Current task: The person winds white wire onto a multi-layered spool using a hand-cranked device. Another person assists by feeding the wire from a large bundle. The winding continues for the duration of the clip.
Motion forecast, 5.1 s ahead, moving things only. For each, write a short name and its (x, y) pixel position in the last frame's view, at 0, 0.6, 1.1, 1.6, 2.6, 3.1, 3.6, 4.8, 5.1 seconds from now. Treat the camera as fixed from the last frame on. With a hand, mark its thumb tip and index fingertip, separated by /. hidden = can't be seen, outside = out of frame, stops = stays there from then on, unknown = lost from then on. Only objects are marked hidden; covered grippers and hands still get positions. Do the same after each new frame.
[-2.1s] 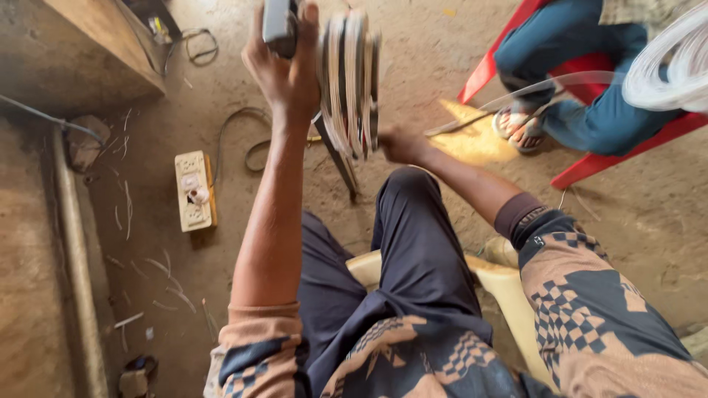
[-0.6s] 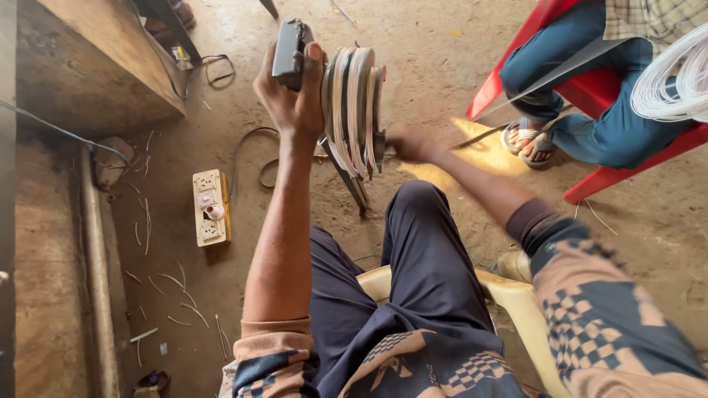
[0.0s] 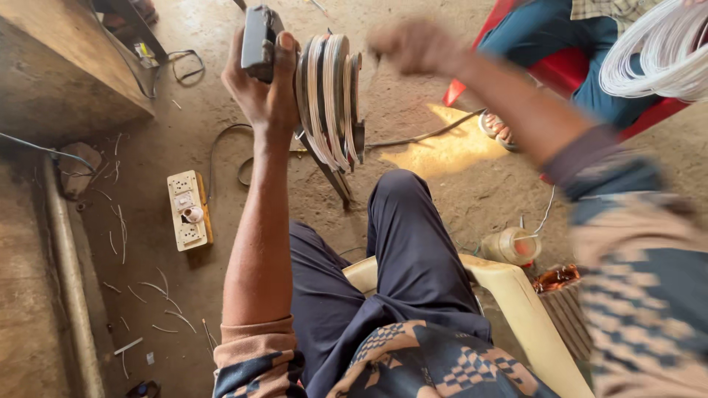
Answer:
multi-layered spool winder: (327, 99) (332, 97) (327, 95) (332, 103) (321, 105) (348, 108) (336, 127) (341, 94) (352, 87)
small black wire guide handle: (375, 51) (366, 136) (360, 196) (369, 104) (358, 177) (371, 42) (330, 98) (379, 149) (386, 34)
white wire strand: hidden hidden (539, 72) (534, 89) (542, 103) hidden hidden (527, 97) (535, 91)
left hand: (281, 40)/(274, 33) (290, 38)/(284, 28) (281, 34)/(277, 30) (291, 49)/(289, 45) (273, 43)/(271, 40) (311, 45)/(307, 49) (303, 51)/(295, 47) (303, 32)/(293, 26) (322, 29)/(312, 23)
right hand: (397, 49)/(381, 50) (379, 109)/(370, 112) (368, 208)/(367, 208) (376, 97)/(373, 106) (369, 183)/(366, 180) (386, 41)/(374, 32) (387, 22)/(396, 22) (394, 156)/(403, 151) (408, 31)/(404, 37)

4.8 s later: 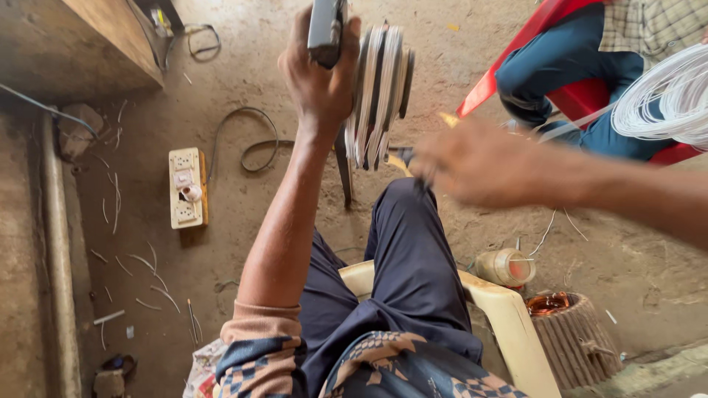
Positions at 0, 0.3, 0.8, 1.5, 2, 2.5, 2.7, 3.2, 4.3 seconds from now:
multi-layered spool winder: (376, 94) (390, 89) (393, 100) (375, 92) (377, 91) (391, 91) (398, 92) (404, 92) (387, 88)
small black wire guide handle: (406, 156) (429, 39) (408, 137) (405, 138) (408, 136) (410, 134) (417, 131) (419, 130) (403, 139)
white wire strand: (570, 126) (570, 120) (571, 113) (521, 114) (547, 122) (520, 116) (504, 113) (495, 85) (477, 107)
left hand: (349, 25)/(338, 17) (369, 26)/(358, 17) (370, 41)/(356, 30) (345, 35)/(316, 23) (347, 36)/(323, 25) (367, 30)/(346, 15) (377, 27)/(360, 17) (383, 32)/(364, 20) (363, 29)/(349, 21)
right hand: (422, 166)/(429, 161) (452, 39)/(447, 44) (403, 135)/(403, 133) (406, 141)/(403, 126) (407, 140)/(406, 128) (413, 134)/(411, 123) (422, 133)/(419, 121) (419, 133)/(415, 122) (401, 137)/(398, 131)

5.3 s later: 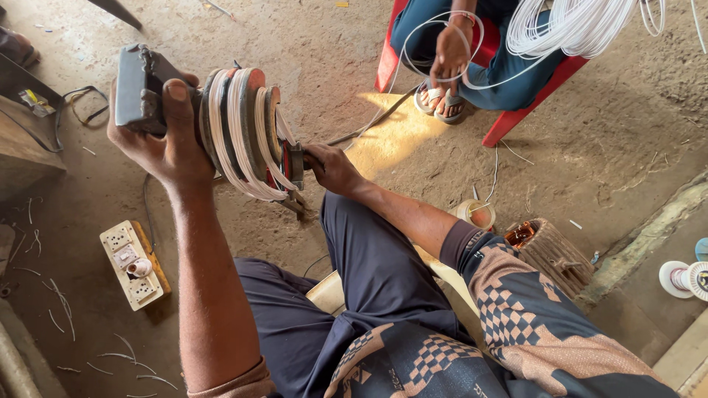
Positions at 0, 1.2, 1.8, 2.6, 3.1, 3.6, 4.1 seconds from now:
multi-layered spool winder: (243, 133) (248, 127) (244, 127) (238, 133) (226, 136) (219, 137) (189, 149)
small black wire guide handle: (311, 160) (313, 155) (311, 155) (307, 162) (300, 160) (299, 166) (285, 166)
white wire strand: (385, 99) (390, 85) (385, 88) (368, 105) (440, 60) (489, 73) (457, 82)
left hand: (178, 85)/(164, 73) (184, 80)/(170, 70) (174, 83)/(165, 77) (166, 92)/(149, 81) (149, 94)/(147, 85) (144, 80)/(128, 68) (90, 78)/(87, 71)
right hand: (304, 157)/(299, 152) (309, 154)/(303, 146) (307, 155)/(302, 145) (301, 160)/(295, 154) (297, 155)/(294, 154) (302, 164)/(291, 158) (280, 165)/(276, 152)

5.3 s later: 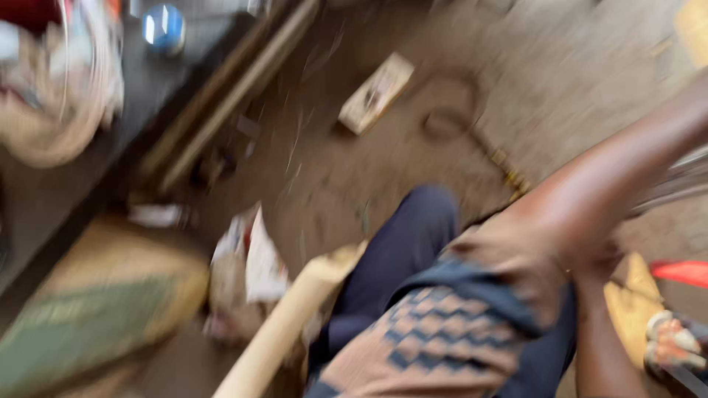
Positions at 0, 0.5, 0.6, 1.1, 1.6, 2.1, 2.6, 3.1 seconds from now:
small black wire guide handle: hidden hidden hidden (572, 222) (560, 248) outside (546, 269) (678, 219)
right hand: (612, 223)/(610, 224) (592, 218)/(590, 221) (590, 228)/(589, 233) (587, 224)/(584, 228) (572, 248)/(572, 251) outside (552, 288)/(544, 277) (683, 217)/(684, 216)

